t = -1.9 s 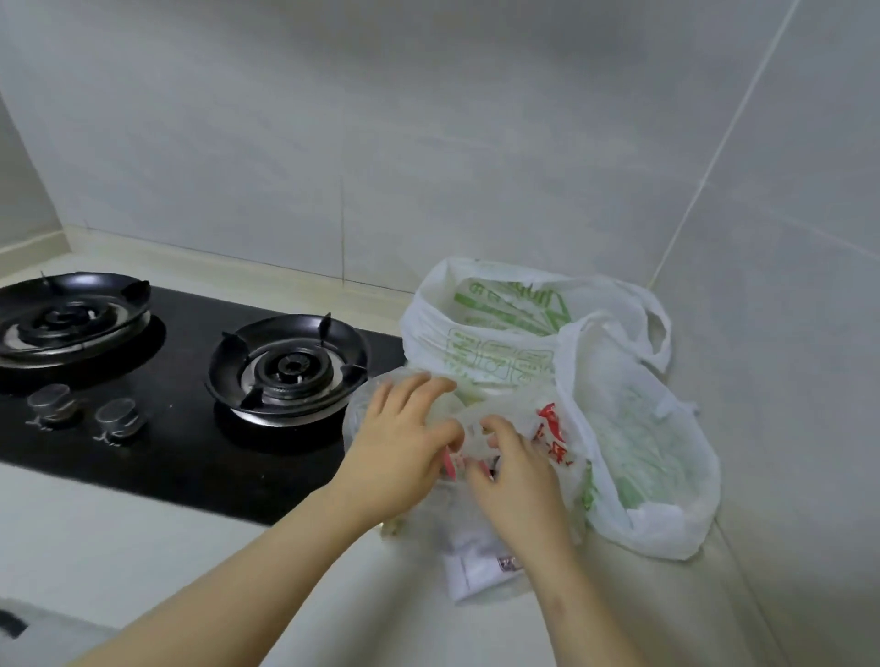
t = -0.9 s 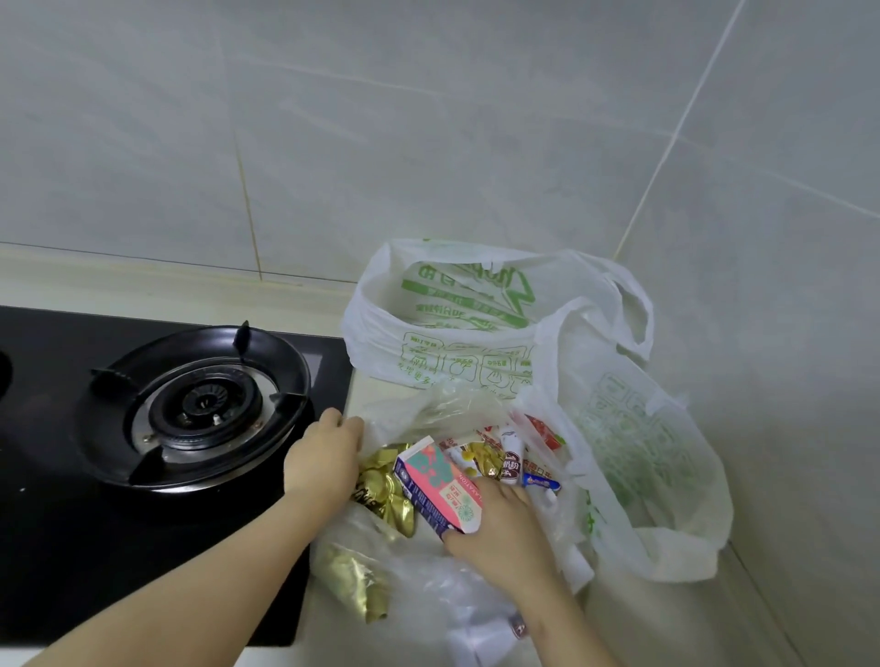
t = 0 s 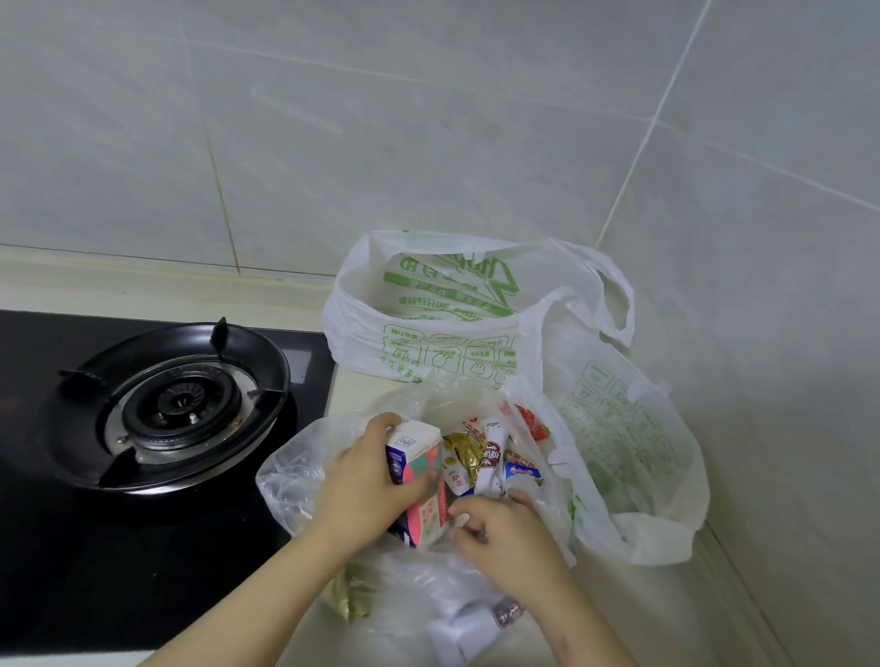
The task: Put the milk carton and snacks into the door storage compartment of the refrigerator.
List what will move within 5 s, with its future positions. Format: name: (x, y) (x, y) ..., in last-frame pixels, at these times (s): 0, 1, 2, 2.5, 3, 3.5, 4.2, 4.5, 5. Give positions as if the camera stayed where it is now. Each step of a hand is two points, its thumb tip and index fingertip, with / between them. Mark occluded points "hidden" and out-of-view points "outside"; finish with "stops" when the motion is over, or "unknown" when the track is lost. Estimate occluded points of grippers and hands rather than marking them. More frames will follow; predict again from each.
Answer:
pink and blue milk carton: (417, 484) (448, 466) (420, 450) (414, 444) (403, 446) (392, 449) (327, 437) (350, 440) (348, 434)
white snack pouch with chestnut picture: (462, 457) (462, 457) (462, 457) (462, 457) (462, 457) (462, 457) (462, 457) (441, 452) (404, 443)
clear plastic bag with red print: (419, 516) (419, 516) (442, 519) (440, 523) (437, 524) (432, 519) (428, 503) (434, 507) (415, 519)
left hand: (438, 473)/(406, 418) (441, 484)/(419, 411) (435, 469)/(395, 429) (428, 462)/(390, 423) (423, 463)/(386, 434) (411, 459)/(379, 434) (342, 435)/(332, 425) (370, 438)/(348, 425) (364, 438)/(343, 422)
right hand: (444, 517)/(437, 494) (469, 466)/(474, 452) (478, 538)/(491, 494) (467, 564)/(472, 495) (449, 526)/(464, 493) (469, 488)/(480, 483) (378, 536)/(393, 487) (469, 457)/(468, 402) (415, 420)/(413, 420)

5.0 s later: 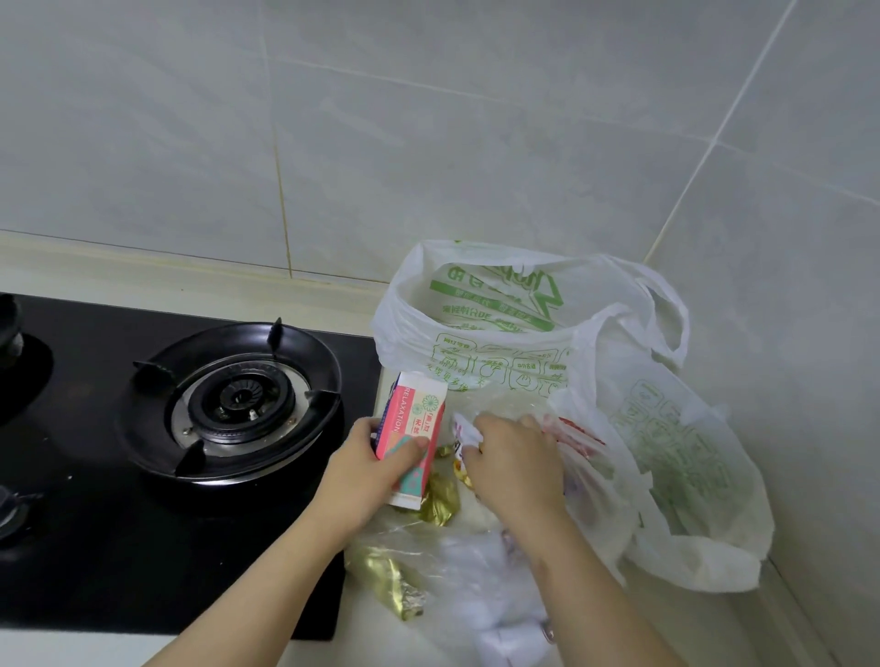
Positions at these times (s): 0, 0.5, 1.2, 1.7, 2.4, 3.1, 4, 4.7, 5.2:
pink and blue milk carton: (411, 439) (313, 376) hidden hidden hidden hidden hidden hidden hidden
white snack pouch with chestnut picture: (466, 451) (394, 362) hidden hidden hidden hidden hidden hidden hidden
left hand: (429, 443)/(403, 427) (326, 378)/(292, 362) unknown
right hand: (474, 428)/(471, 429) (372, 352)/(375, 333) unknown

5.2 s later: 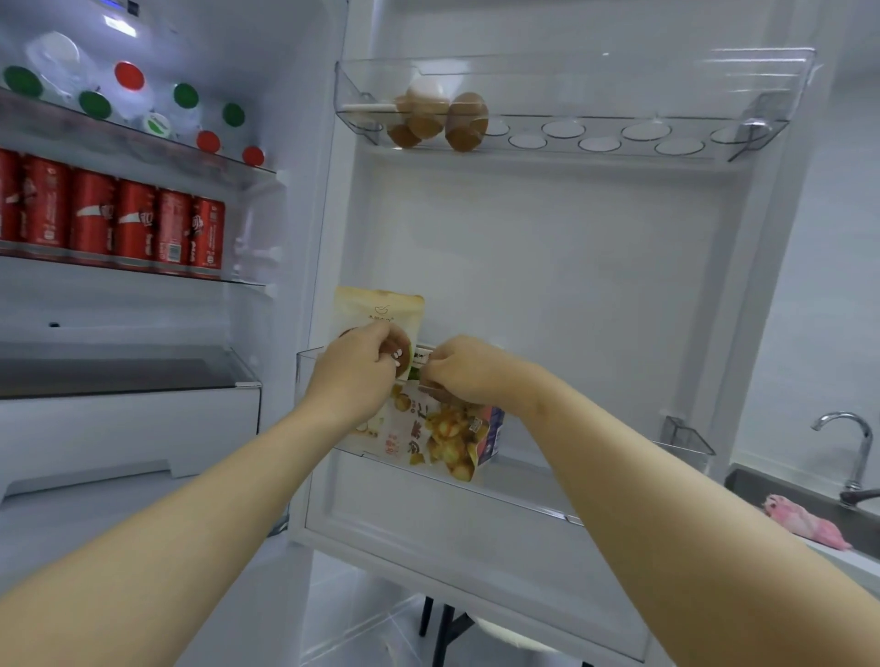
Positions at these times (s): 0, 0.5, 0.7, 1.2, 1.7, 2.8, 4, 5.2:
pink and blue milk carton: (478, 424) (469, 395) (471, 393) (477, 402) (477, 402) hidden hidden hidden
left hand: (377, 351)/(411, 343) (421, 354)/(444, 340) (427, 355)/(445, 342) (472, 357)/(478, 347) outside/(874, 654) unknown
right hand: (430, 365)/(436, 389) (468, 372)/(464, 341) (476, 375)/(465, 343) (521, 377)/(527, 332) outside unknown

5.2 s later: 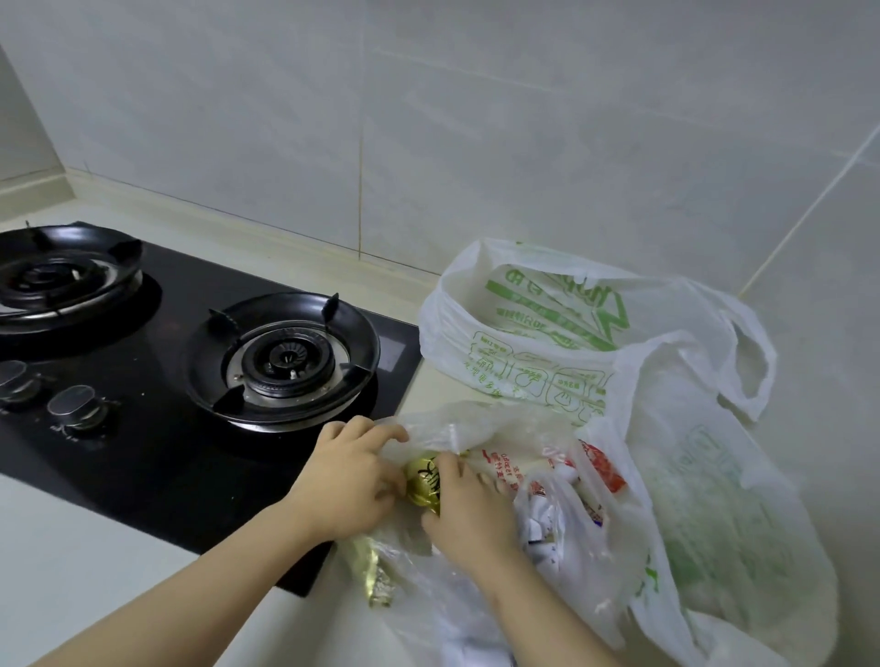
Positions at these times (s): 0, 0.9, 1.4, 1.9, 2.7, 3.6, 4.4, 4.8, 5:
gold foil snack packet: (425, 484) (414, 530) (413, 538) (413, 549) (401, 458) (48, 490) hidden hidden hidden
gold foil snack packet: (373, 571) (370, 545) (377, 555) (357, 535) (326, 431) outside hidden hidden hidden
clear plastic bag with red print: (495, 529) (480, 554) (478, 554) (477, 563) (480, 595) (480, 595) hidden hidden hidden
left hand: (392, 496)/(396, 503) (374, 574)/(393, 499) (373, 569)/(380, 489) (391, 556)/(345, 516) (330, 403)/(338, 415) (6, 468)/(20, 468) unknown
right hand: (431, 502)/(439, 459) (413, 545)/(436, 496) (414, 556)/(437, 496) (423, 551)/(439, 492) (392, 463)/(414, 435) (69, 500)/(84, 446) unknown

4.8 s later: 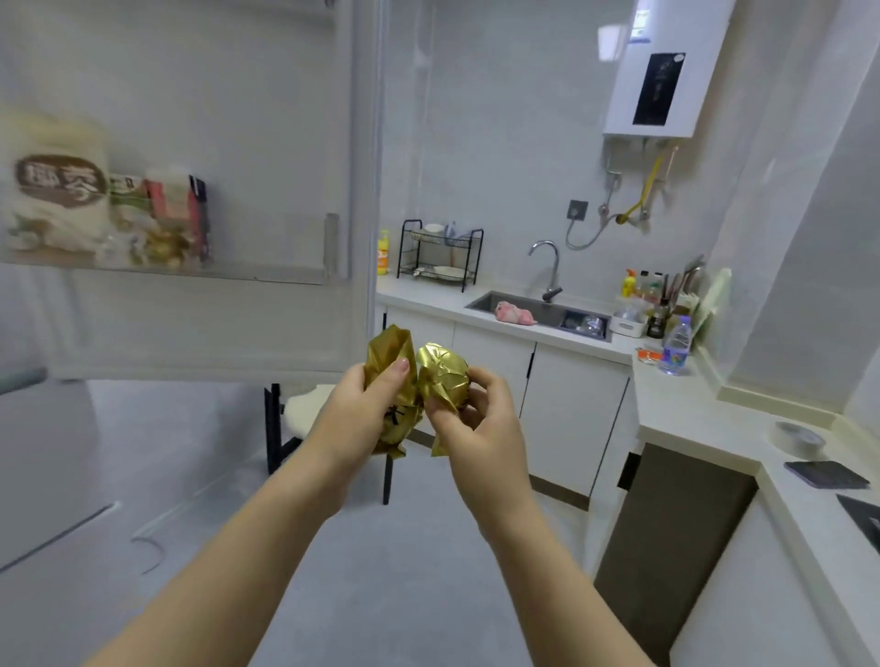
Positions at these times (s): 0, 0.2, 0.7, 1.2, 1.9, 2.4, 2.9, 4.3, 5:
gold foil snack packet: (443, 381) (338, 323) (202, 164) (248, 107) (265, 184) (278, 215) (276, 230) (275, 244) (251, 238)
gold foil snack packet: (393, 389) (278, 337) (143, 167) (204, 111) (211, 178) (211, 218) (203, 224) (227, 235) (215, 237)
left hand: (402, 354)/(408, 366) (307, 305)/(313, 318) (183, 153)/(182, 166) (219, 90)/(199, 99) (241, 168)/(224, 154) (242, 210)/(228, 203) (247, 230)/(236, 216) (238, 222)/(249, 235) (233, 179)/(240, 181)
right hand: (424, 396)/(444, 365) (330, 345)/(350, 312) (208, 194)/(229, 173) (248, 122)/(265, 106) (265, 190)/(276, 178) (280, 213)/(281, 207) (278, 234)/(265, 234) (274, 204)/(277, 216) (295, 175)/(290, 183)

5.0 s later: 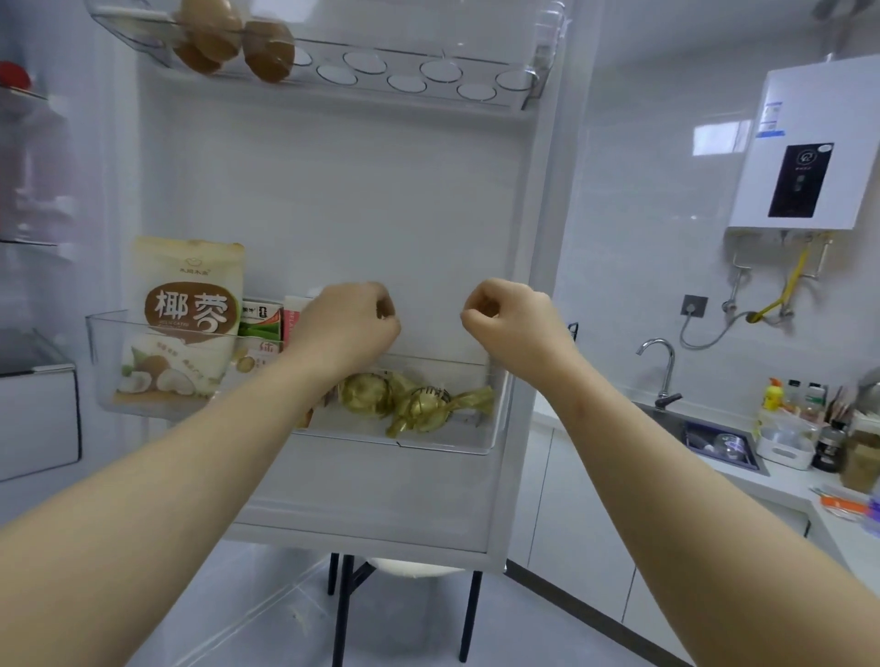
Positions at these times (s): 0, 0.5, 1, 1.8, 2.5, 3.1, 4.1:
left hand: (389, 311)/(394, 311) (572, 413)/(544, 415) outside unknown
right hand: (472, 309)/(462, 318) (616, 412)/(616, 416) outside unknown

